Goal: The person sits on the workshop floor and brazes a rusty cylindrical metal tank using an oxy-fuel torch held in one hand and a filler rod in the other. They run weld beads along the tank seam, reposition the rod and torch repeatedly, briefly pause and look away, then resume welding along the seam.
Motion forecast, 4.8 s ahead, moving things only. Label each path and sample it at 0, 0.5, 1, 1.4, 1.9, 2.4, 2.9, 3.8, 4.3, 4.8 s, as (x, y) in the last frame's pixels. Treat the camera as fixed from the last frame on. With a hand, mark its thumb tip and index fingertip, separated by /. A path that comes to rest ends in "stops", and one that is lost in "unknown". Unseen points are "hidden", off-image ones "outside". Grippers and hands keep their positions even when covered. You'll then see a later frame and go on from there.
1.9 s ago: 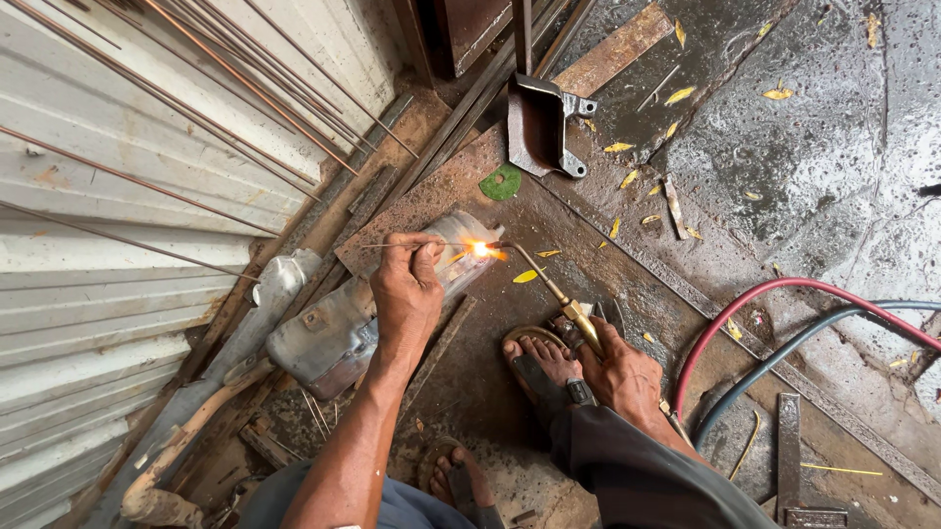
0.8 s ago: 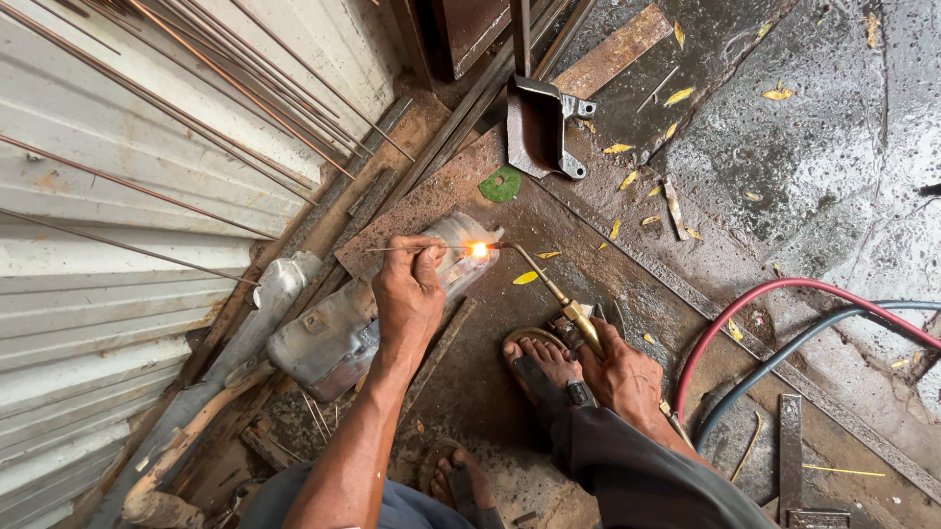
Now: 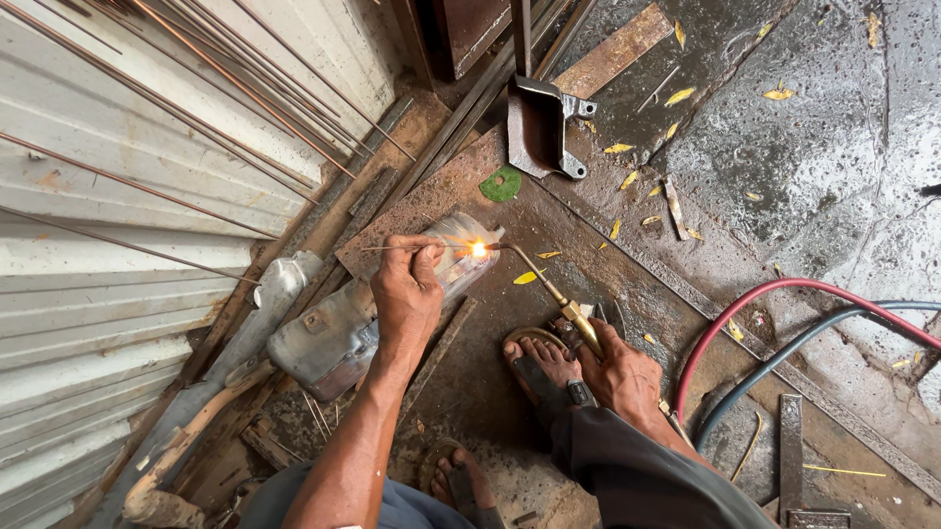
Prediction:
brass oxy-fuel torch: (572, 312) (572, 312) (613, 267) (591, 276) (580, 277) (578, 277) stops
thin filler rod: (418, 247) (417, 247) (407, 258) (396, 274) stops
left hand: (431, 245)/(427, 241) (430, 246)/(427, 241) (422, 259)/(418, 253) (399, 275)/(393, 272) (393, 272)/(388, 268) stops
right hand: (580, 345)/(594, 320) (578, 345)/(591, 319) (632, 303)/(641, 285) (608, 307)/(617, 286) (594, 309)/(604, 285) (591, 311)/(602, 294) (593, 311)/(604, 292) (591, 310)/(602, 296) stops

